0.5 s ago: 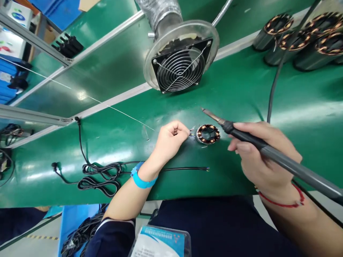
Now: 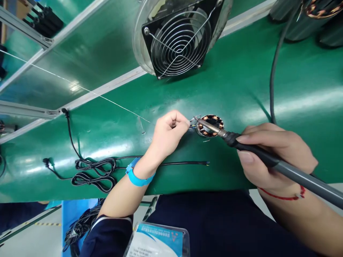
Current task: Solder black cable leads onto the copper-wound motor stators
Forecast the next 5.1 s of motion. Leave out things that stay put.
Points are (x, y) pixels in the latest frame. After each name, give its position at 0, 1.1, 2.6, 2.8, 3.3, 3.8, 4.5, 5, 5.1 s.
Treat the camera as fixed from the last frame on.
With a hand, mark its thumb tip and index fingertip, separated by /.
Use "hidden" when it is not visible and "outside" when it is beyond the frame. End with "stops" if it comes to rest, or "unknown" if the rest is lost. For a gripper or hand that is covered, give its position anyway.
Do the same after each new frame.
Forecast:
soldering iron: (273, 163) (243, 137) (227, 131) (221, 127) (274, 174) (277, 178) (274, 179) (258, 151) (256, 149)
thin silver solder wire: (96, 94) (95, 96) (90, 89) (93, 89) (98, 95) (107, 99) (109, 100) (106, 98) (105, 99)
left hand: (186, 124)/(186, 128) (187, 122)/(187, 126) (187, 125)/(188, 132) (185, 125)/(187, 131) (188, 126)/(188, 134) stops
right hand: (236, 146)/(235, 141) (213, 126)/(207, 100) (205, 126)/(201, 104) (202, 120)/(197, 97) (228, 151)/(236, 139) (233, 157)/(237, 150) (230, 158)/(232, 152) (222, 138)/(220, 121) (220, 138)/(219, 119)

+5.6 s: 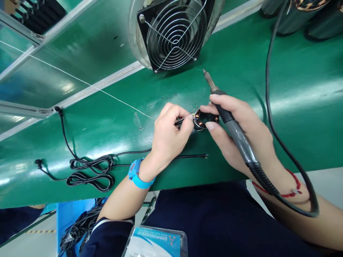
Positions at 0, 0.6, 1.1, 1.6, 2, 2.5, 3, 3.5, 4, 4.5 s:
soldering iron: (235, 130) (225, 127) (230, 126) (223, 126) (274, 164) (277, 176) (275, 176) (260, 150) (231, 118) (228, 116)
black power cable: (92, 163) (85, 168) (83, 169) (89, 168) (95, 166) (99, 165) (100, 165) (99, 165) (96, 166) (94, 167)
thin silver solder wire: (96, 88) (91, 79) (91, 76) (95, 90) (103, 86) (107, 89) (107, 90) (107, 89) (102, 85) (90, 99)
left hand: (187, 115)/(188, 124) (191, 119)/(199, 119) (188, 122)/(193, 128) (185, 122)/(189, 125) (188, 120)/(193, 125) (185, 119)/(191, 123) (186, 119)/(192, 123) (187, 119)/(193, 123) (190, 119)/(193, 122) (193, 122)/(189, 123)
right hand: (206, 125)/(206, 99) (199, 122)/(200, 97) (205, 124)/(203, 100) (200, 121)/(200, 99) (228, 140)/(241, 128) (235, 153)/(236, 155) (231, 151)/(231, 153) (224, 139)/(241, 113) (206, 119)/(204, 92) (208, 121)/(204, 89)

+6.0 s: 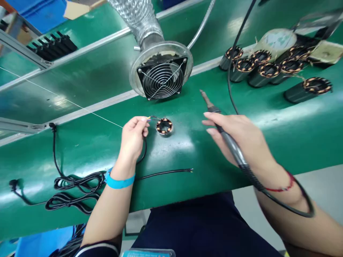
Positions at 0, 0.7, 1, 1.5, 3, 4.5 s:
soldering iron: (226, 137) (244, 72) (242, 75) (228, 102) (198, 150) (223, 144)
copper-wound motor stator: (165, 128) (147, 117) stops
copper-wound motor stator: (242, 70) (239, 68) (234, 75) (211, 99) (183, 147) (189, 137)
thin silver solder wire: (78, 106) (64, 112) (63, 112) (63, 112) (63, 112) (76, 114)
left hand: (146, 118)/(147, 121) (127, 133)/(130, 148) (168, 152)/(162, 168) (167, 143)/(166, 157) (172, 136)/(171, 140) (179, 160)/(177, 163)
right hand: (209, 130)/(202, 116) (237, 80)/(234, 73) (231, 79)/(233, 70) (215, 102)/(212, 95) (181, 153)/(180, 138) (200, 143)/(202, 124)

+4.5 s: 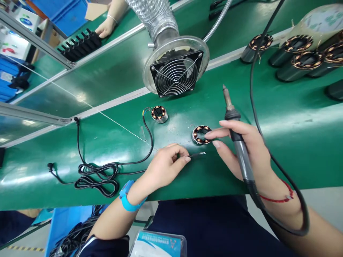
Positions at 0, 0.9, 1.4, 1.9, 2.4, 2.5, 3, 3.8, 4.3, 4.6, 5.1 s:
soldering iron: (240, 145) (229, 145) (229, 146) (247, 164) (243, 165) (243, 164) (247, 163) (218, 135) (208, 138) (215, 134) (253, 165)
thin silver solder wire: (96, 110) (98, 118) (97, 111) (103, 105) (109, 108) (110, 107) (111, 108) (108, 106) (107, 103) (110, 95) (109, 109)
left hand: (189, 158)/(188, 161) (197, 145)/(189, 152) (200, 151)/(194, 155) (185, 131)/(183, 133) (185, 130)/(184, 132) (185, 130)/(184, 132) (183, 130)/(184, 132) (184, 129)/(184, 131) (184, 130)/(182, 132) (186, 135)/(187, 138) (185, 140)/(187, 143)
right hand: (214, 142)/(217, 123) (202, 148)/(206, 125) (199, 148)/(205, 130) (217, 150)/(221, 141) (215, 153)/(216, 147) (216, 153)/(217, 146) (218, 151)/(222, 143) (199, 132)/(195, 110) (192, 133)/(185, 116) (191, 134)/(191, 112) (220, 151)/(227, 135)

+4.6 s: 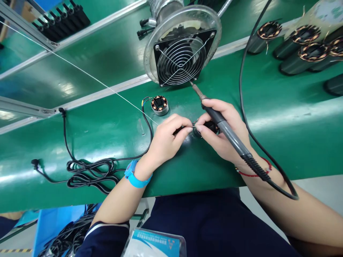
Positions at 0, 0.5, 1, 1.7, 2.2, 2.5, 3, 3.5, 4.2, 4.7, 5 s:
soldering iron: (223, 126) (268, 157) (266, 172) (260, 164) (229, 139) (227, 139) (231, 141) (227, 142) (272, 171) (272, 177) (270, 178)
black power cable: (90, 181) (96, 181) (106, 178) (109, 176) (107, 177) (105, 177) (103, 178) (100, 181) (108, 179) (112, 177) (112, 177)
thin silver solder wire: (101, 83) (107, 100) (119, 102) (122, 104) (119, 100) (115, 103) (121, 84) (113, 88) (120, 107) (126, 110) (126, 110)
left hand: (190, 127)/(191, 131) (188, 133)/(191, 136) (190, 133)/(191, 136) (189, 131)/(192, 136) (188, 129)/(193, 135) (192, 131)/(193, 134) (197, 133)/(203, 135) (188, 130)/(194, 134) (191, 136)/(194, 139) stops
right hand: (196, 126)/(199, 101) (228, 144)/(241, 127) (230, 158)/(230, 150) (225, 151)/(231, 135) (209, 133)/(210, 112) (205, 132)/(208, 113) (204, 135)/(209, 113) (205, 135)/(202, 117) (235, 156)/(240, 142) (237, 161)/(233, 153) (235, 161)/(232, 154)

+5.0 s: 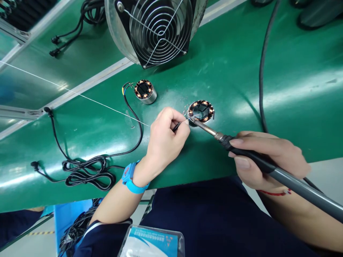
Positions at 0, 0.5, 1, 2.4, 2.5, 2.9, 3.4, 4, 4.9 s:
soldering iron: (273, 171) (256, 137) (219, 116) (217, 117) (216, 117) (214, 120) (216, 118) (216, 120) (213, 121)
copper-wound motor stator: (200, 113) (200, 113) (197, 113) (196, 120) (195, 121) (195, 120) (196, 121) (197, 120) (197, 117)
black power cable: (89, 179) (88, 180) (85, 181) (80, 181) (81, 181) (81, 180) (83, 182) (86, 181) (74, 182)
thin silver solder wire: (94, 101) (92, 101) (90, 101) (74, 99) (74, 99) (74, 99) (74, 85) (80, 88) (57, 102)
left hand: (182, 123)/(182, 126) (183, 123)/(183, 125) (183, 122)/(183, 124) (184, 115)/(180, 119) (186, 117)/(180, 119) (189, 112)/(183, 121) (180, 117)/(185, 120) (185, 113)/(188, 121) (182, 115)/(178, 125)
right hand: (230, 151)/(225, 142) (220, 127)/(224, 99) (198, 111)/(187, 92) (193, 114)/(186, 96) (194, 114)/(185, 95) (194, 115)/(184, 99) (193, 114)/(187, 95) (193, 113)/(185, 97) (189, 120)/(185, 94)

